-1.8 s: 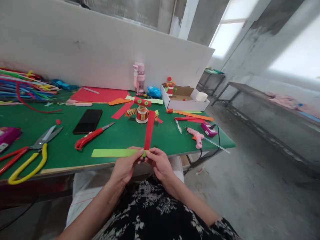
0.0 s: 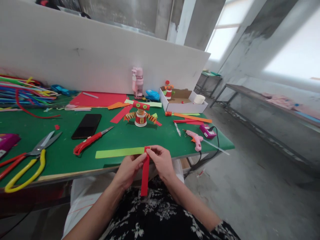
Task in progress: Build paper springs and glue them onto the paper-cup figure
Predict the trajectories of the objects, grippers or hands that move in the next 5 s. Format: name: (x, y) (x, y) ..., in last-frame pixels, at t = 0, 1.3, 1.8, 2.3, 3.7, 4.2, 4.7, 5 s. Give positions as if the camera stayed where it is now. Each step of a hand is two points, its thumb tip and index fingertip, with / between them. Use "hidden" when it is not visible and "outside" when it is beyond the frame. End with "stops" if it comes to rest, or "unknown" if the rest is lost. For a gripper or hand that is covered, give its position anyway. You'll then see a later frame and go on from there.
red, green and orange folded paper strip spring: (146, 151) (143, 152) (142, 157) (141, 156) (145, 151) (142, 153) (142, 160) (131, 144)
left hand: (148, 153)/(148, 155) (148, 154)/(145, 153) (145, 159)/(144, 156) (139, 153)/(139, 155) (133, 148)/(141, 145) (143, 152)/(140, 158) (145, 155)/(141, 162) (131, 140)/(130, 145)
right hand: (146, 150)/(146, 149) (143, 152)/(144, 152) (142, 154)/(141, 156) (141, 155)/(141, 155) (146, 148)/(144, 147) (143, 152)/(138, 150) (143, 153)/(137, 153) (139, 159)/(137, 161)

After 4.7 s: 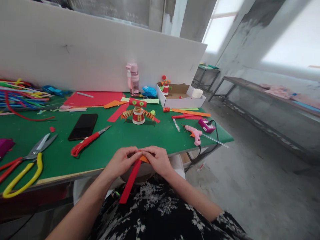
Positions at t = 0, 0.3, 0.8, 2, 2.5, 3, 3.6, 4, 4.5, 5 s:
red, green and orange folded paper strip spring: (141, 158) (129, 142) (142, 150) (144, 149) (140, 151) (140, 154) (141, 152) (140, 152) (141, 153) (143, 153)
left hand: (144, 152)/(141, 160) (128, 138)/(129, 144) (140, 148)/(140, 154) (141, 152)/(142, 154) (141, 151)/(136, 147) (141, 150)/(135, 155) (143, 150)/(140, 150) (143, 151)/(139, 151) (145, 151)/(141, 151) (144, 154)/(144, 153)
right hand: (142, 151)/(136, 151) (138, 157)/(136, 159) (141, 149)/(141, 147) (143, 147)/(142, 147) (140, 153)/(138, 152) (139, 156)/(138, 156) (142, 150)/(145, 151) (144, 152)/(141, 152) stops

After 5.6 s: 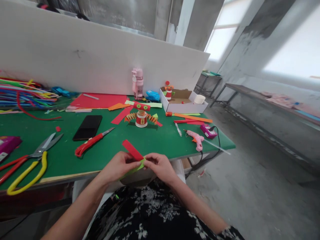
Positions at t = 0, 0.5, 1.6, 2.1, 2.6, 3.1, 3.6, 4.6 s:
red, green and orange folded paper strip spring: (142, 161) (150, 150) (144, 154) (143, 158) (143, 159) stops
left hand: (143, 163)/(144, 166) (129, 155)/(129, 154) (147, 156)/(144, 157) (147, 159)/(144, 159) (146, 159)/(143, 159) (147, 162)/(143, 161) (148, 165)/(142, 167) (147, 163)/(143, 162)
right hand: (141, 162)/(141, 162) (151, 149)/(154, 150) (144, 153)/(145, 156) (143, 155)/(144, 155) (144, 152)/(146, 152) (142, 155)/(143, 155) (155, 143)/(155, 148) (155, 139)/(152, 144)

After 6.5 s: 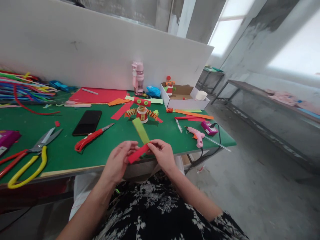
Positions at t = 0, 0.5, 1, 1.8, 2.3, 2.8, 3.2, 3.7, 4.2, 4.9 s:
red, green and orange folded paper strip spring: (146, 146) (143, 147) (143, 149) (141, 151) (142, 151) (138, 153) (140, 155) (143, 159) (140, 158) (144, 150)
left hand: (132, 141)/(137, 144) (144, 147)/(138, 150) (142, 148)/(138, 151) (143, 150)/(140, 150) (137, 147)/(135, 148) (139, 151)/(136, 152) (137, 152)/(141, 153) (135, 159)/(146, 156) (143, 158)/(142, 156) (144, 150)/(141, 148)
right hand: (147, 144)/(148, 145) (143, 147)/(145, 146) (142, 148)/(144, 146) (141, 151)/(144, 151) (141, 150)/(144, 150) (137, 154)/(139, 155) (140, 153)/(139, 154) (142, 152)/(142, 154) (141, 158)/(139, 158) (142, 151)/(141, 148)

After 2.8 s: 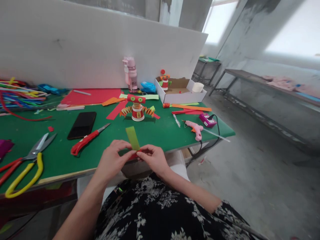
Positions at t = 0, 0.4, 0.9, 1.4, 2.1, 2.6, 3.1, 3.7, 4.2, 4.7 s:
red, green and orange folded paper strip spring: (137, 151) (138, 153) (141, 157) (139, 156) (142, 148) (145, 147) (143, 148) (141, 148) (140, 152) (137, 149)
left hand: (137, 149)/(135, 150) (135, 151)/(139, 150) (133, 157)/(145, 154) (141, 155)/(141, 154) (142, 148)/(139, 146) (137, 150)/(139, 146) (141, 151)/(140, 153) (139, 148)/(137, 145) (136, 146)/(137, 148) (138, 146)/(136, 147)
right hand: (135, 152)/(138, 152) (138, 151)/(138, 152) (140, 150)/(141, 152) (139, 156)/(137, 156) (140, 149)/(139, 146) (144, 144)/(144, 143) (142, 147)/(141, 147) (142, 151)/(139, 148) (140, 154)/(137, 151) (138, 150)/(139, 146)

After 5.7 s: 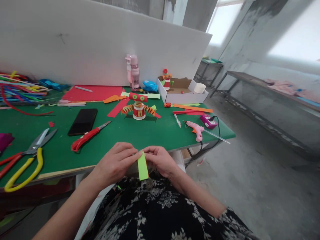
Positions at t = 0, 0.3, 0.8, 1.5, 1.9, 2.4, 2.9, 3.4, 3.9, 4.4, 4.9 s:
red, green and orange folded paper strip spring: (142, 159) (142, 159) (142, 145) (140, 152) (141, 153) (144, 153) (147, 133) (138, 144) (143, 145) (143, 143) (146, 135)
left hand: (132, 158)/(144, 156) (130, 159)/(144, 154) (144, 147)/(142, 143) (138, 152)/(140, 152) (139, 149)/(141, 151) (139, 156)/(145, 150) (142, 140)/(138, 136) (146, 149)/(141, 146) (145, 147)/(138, 147) (137, 140)/(134, 142) (130, 131)/(135, 134)
right hand: (139, 155)/(139, 155) (140, 153)/(139, 153) (144, 144)/(143, 141) (139, 155)/(136, 152) (140, 152)/(136, 152) (142, 148)/(138, 151) (147, 132)/(147, 129) (139, 149)/(139, 146) (141, 144)/(143, 144) (138, 152)/(140, 134) (146, 149)/(145, 129)

